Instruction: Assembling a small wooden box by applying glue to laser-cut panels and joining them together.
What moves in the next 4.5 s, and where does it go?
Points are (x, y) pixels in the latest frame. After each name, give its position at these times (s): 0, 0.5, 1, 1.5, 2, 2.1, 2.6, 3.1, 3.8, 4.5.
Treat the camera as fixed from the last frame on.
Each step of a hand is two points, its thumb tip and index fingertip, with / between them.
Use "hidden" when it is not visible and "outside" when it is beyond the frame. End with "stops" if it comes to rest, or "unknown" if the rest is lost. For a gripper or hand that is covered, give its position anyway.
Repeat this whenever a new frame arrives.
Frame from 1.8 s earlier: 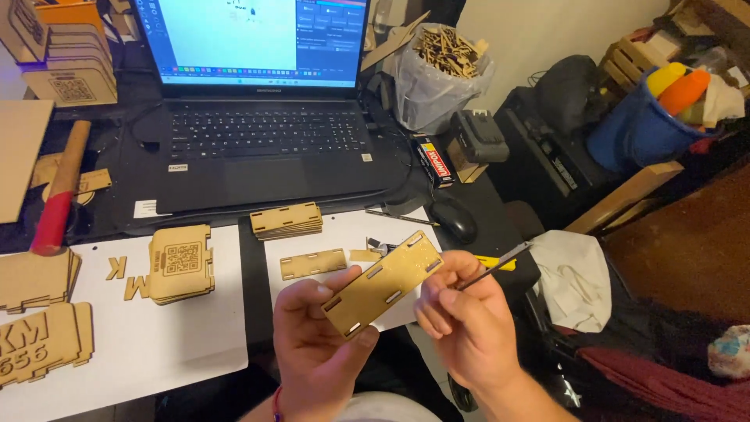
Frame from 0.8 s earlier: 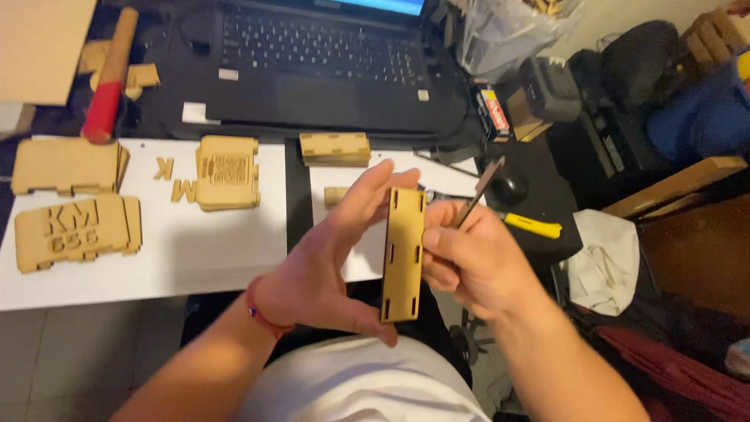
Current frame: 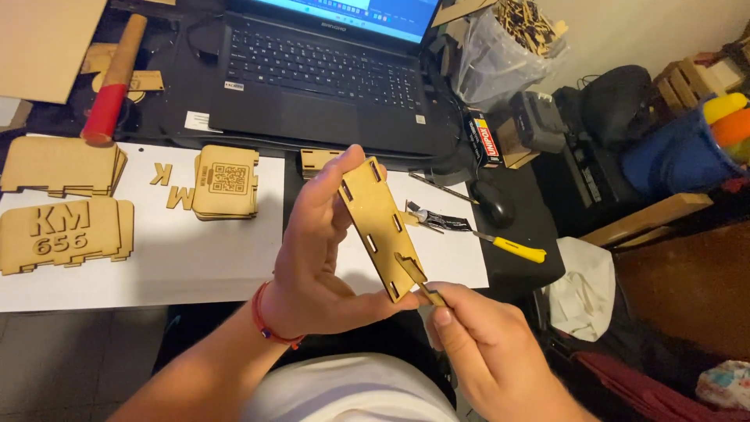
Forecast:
rectangular slotted wooden panel: (381, 229) (377, 223) (378, 227) (412, 259) (414, 267) (411, 270) (407, 275) (395, 271) (403, 280) (409, 306)
thin notched wooden stick: (431, 297) (442, 300) (481, 300) (462, 290) (465, 303) (470, 304) (449, 317) (461, 315) (452, 336) (477, 274)
left hand: (408, 303)/(347, 163) (411, 290)/(346, 169) (399, 312)/(339, 158) (407, 354)/(395, 179) (413, 362)/(409, 185) (410, 360)/(405, 190) (404, 359)/(399, 199) (393, 355)/(389, 201) (391, 370)/(400, 216) (390, 399)/(403, 230)
right hand: (442, 313)/(410, 300) (449, 324)/(434, 296) (492, 322)/(474, 291) (483, 294)/(469, 292) (482, 302)/(470, 305) (490, 301)/(478, 304) (470, 307)/(456, 307) (479, 317)/(468, 317) (473, 335)/(460, 334) (499, 288)/(477, 277)

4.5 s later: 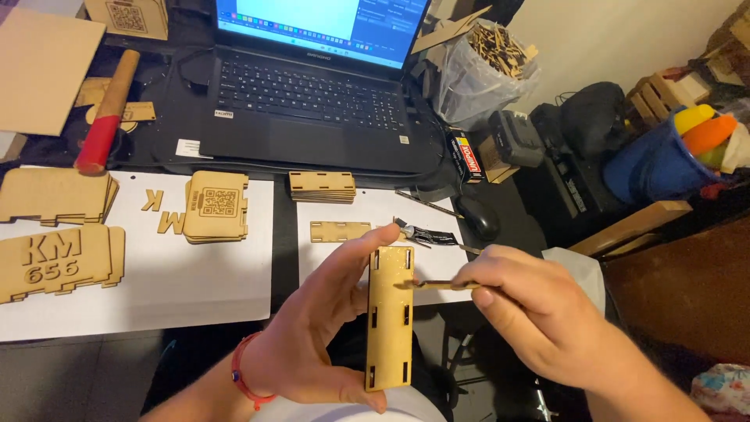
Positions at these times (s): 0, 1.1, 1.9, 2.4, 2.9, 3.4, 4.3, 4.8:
rectangular slotted wooden panel: (390, 316) (385, 312) (387, 303) (273, 241) (297, 240) (293, 240) (289, 239) (297, 235)
thin notched wooden stick: (457, 285) (439, 335) (434, 361) (458, 268) (434, 230) (425, 237) (425, 235) (413, 282)
left hand: (374, 407)/(384, 246) (370, 398)/(385, 245) (378, 392)/(383, 239) (278, 289)/(252, 196) (294, 281)/(275, 201) (293, 279)/(273, 201) (289, 279)/(268, 198) (298, 272)/(278, 196)
right hand: (477, 297)/(458, 288) (474, 346)/(446, 317) (467, 357)/(444, 335) (472, 273)/(460, 274) (440, 237)/(432, 232) (434, 244)/(425, 235) (435, 243)/(425, 234) (415, 274)/(404, 287)

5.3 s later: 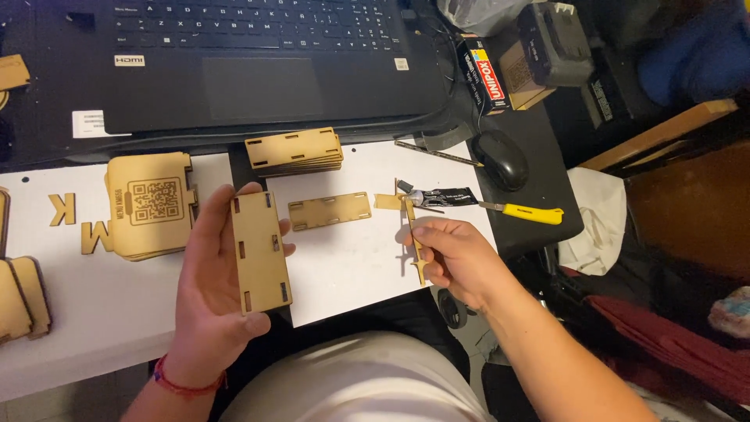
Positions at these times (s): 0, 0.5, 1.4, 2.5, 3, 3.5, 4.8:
rectangular slotted wooden panel: (260, 251) (260, 253) (387, 236) (415, 289) (426, 297) (429, 307) (433, 315)
thin notched wooden stick: (415, 240) (412, 240) (496, 260) (492, 307) (487, 347) (496, 337) (486, 364)
left hand: (264, 319)/(228, 189) (258, 322)/(228, 191) (401, 315)/(360, 168) (426, 399)/(387, 189) (435, 415)/(401, 194) outside/(407, 200) outside/(411, 210)
right hand: (416, 232)/(403, 243) (414, 231)/(399, 241) (499, 264)/(488, 277) (516, 337)/(502, 305) (515, 362)/(493, 327) (529, 356)/(506, 319) (519, 374)/(490, 339)

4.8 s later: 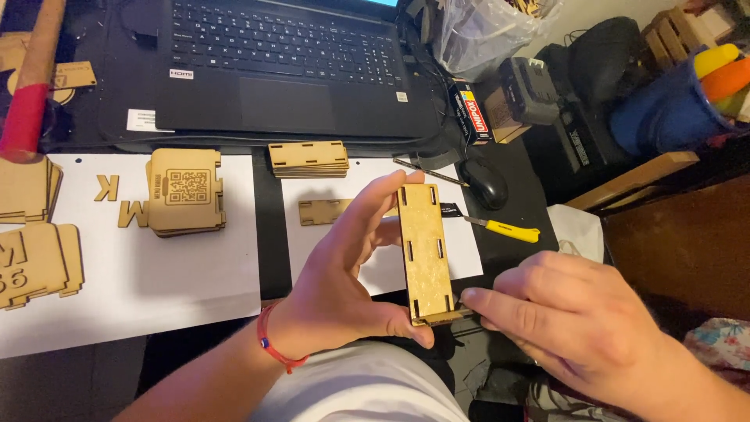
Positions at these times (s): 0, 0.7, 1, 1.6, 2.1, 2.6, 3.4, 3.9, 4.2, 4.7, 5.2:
rectangular slotted wooden panel: (425, 252) (424, 251) (428, 265) (433, 273) (438, 280) (433, 284) (424, 288) (425, 292) (428, 293) (427, 293) (410, 279)
thin notched wooden stick: (466, 312) (489, 300) (493, 299) (490, 292) (481, 306) (478, 312) (485, 251) (490, 256) (485, 270) (467, 307) (489, 273)
left hand: (423, 340)/(412, 178) (421, 337)/(410, 178) (422, 353)/(415, 191) (427, 349)/(424, 202) (432, 351)/(435, 209) (422, 362)/(432, 206) (412, 364)/(418, 213) (414, 367)/(418, 215) (416, 370)/(421, 220) (418, 373)/(422, 215) (409, 360)/(402, 202)
right hand: (493, 320)/(470, 290) (511, 313)/(490, 283) (511, 310)/(494, 281) (502, 305)/(491, 278) (502, 312)/(483, 285) (508, 312)/(490, 287) (499, 266)/(494, 243) (505, 277)/(499, 261) (498, 286)/(491, 268) (484, 325)/(481, 297) (495, 281)/(485, 266)

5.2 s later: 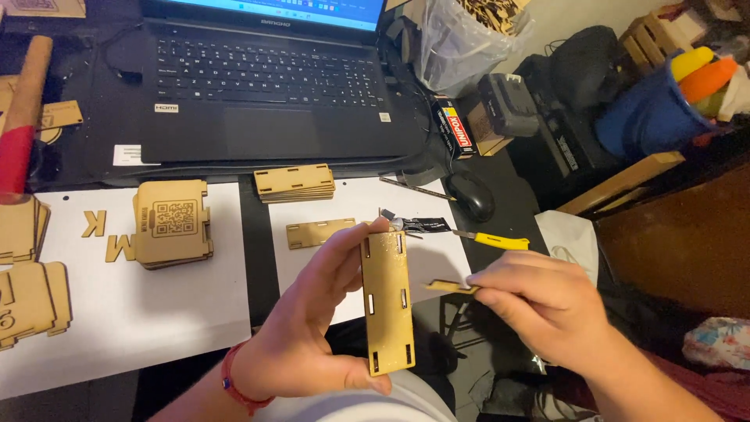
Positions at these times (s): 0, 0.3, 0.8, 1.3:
thin notched wooden stick: (471, 290) (444, 314) (478, 315) (453, 321)
right hand: (477, 297)/(467, 283) (459, 328)/(455, 307) (489, 323)/(483, 308) (464, 315)/(452, 322)

